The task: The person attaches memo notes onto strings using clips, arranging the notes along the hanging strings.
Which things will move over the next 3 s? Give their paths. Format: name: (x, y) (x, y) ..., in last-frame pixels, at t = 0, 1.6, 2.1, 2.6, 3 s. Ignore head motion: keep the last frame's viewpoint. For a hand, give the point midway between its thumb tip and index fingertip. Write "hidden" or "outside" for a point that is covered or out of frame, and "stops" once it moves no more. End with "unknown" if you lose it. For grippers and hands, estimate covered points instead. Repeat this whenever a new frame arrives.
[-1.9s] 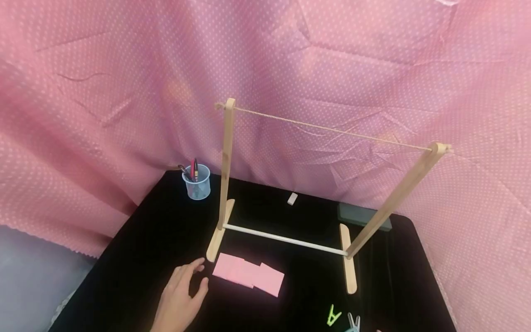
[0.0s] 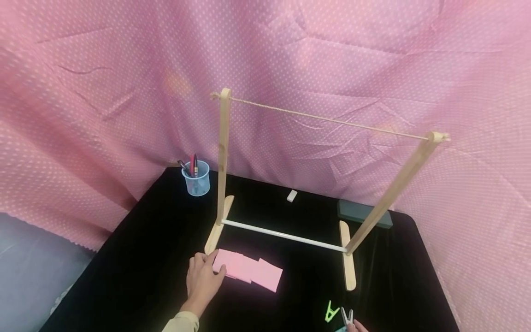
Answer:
pink memo note: (224, 262) (222, 262) (215, 248) (240, 210) (255, 181)
blue clothespin: (342, 329) hidden hidden hidden (354, 273)
left hand: (218, 257) (211, 259) (203, 246) (227, 208) (240, 180)

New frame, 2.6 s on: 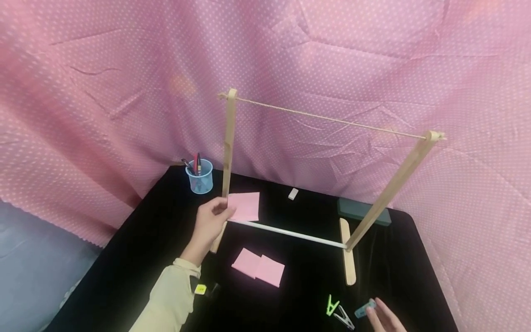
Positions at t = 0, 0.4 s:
pink memo note: (244, 207) (259, 179)
left hand: (231, 205) (245, 178)

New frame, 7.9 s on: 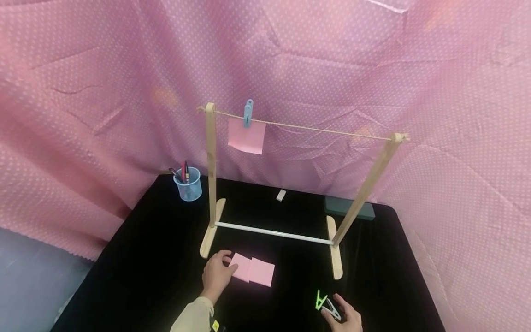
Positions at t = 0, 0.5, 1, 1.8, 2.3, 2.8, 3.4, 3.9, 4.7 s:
pink memo note: (241, 267) (239, 262) (250, 225) (291, 155) (294, 143) (293, 138) stops
gray clothespin: (331, 310) (335, 307) (342, 273) (328, 160) (314, 121) (301, 108) (298, 111) (297, 114) (296, 116)
left hand: (230, 258) (229, 255) (240, 217) (277, 149) (278, 137) (278, 131) stops
right hand: (324, 302) (327, 300) (337, 270) (327, 159) (315, 115) (301, 100) (297, 104) stops

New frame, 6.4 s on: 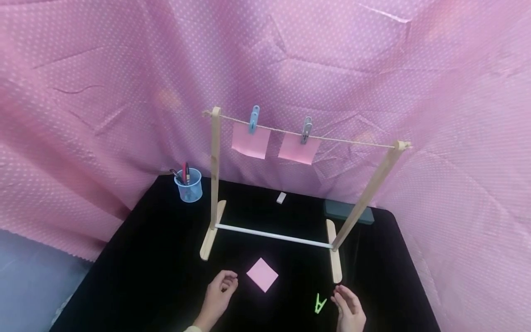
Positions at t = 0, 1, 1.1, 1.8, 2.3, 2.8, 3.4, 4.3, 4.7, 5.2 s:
pink memo note: (262, 275) (262, 275) (262, 275) (262, 275) (263, 276) (265, 277) (265, 271) (305, 218) (330, 192) (340, 173)
green clothespin: (319, 303) (319, 303) (319, 303) (319, 303) (317, 306) (318, 307) (314, 299) (337, 259) (363, 217) (372, 158)
left hand: (235, 278) (233, 284) (233, 283) (239, 272) (253, 266) (255, 269) (254, 262) (292, 211) (314, 185) (323, 168)
right hand: (333, 288) (327, 298) (326, 298) (325, 297) (320, 297) (314, 296) (312, 291) (336, 251) (362, 208) (372, 149)

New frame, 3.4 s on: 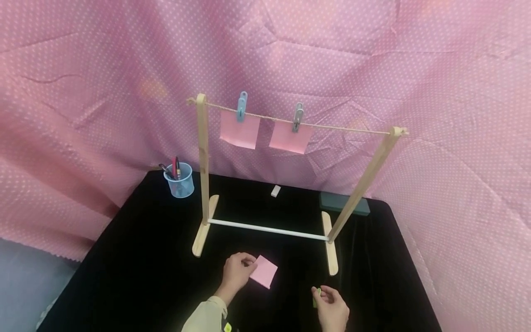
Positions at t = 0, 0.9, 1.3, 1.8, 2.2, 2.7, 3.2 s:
pink memo note: (264, 271) (303, 213) (328, 184) (338, 163) (345, 159) stops
green clothespin: (317, 296) (339, 253) (365, 207) (374, 144) (363, 127) (355, 129) (357, 138)
left hand: (252, 263) (289, 206) (311, 178) (319, 159) (324, 155) (324, 151) (326, 152)
right hand: (314, 287) (337, 244) (363, 199) (372, 135) (364, 116) (356, 119) (357, 127)

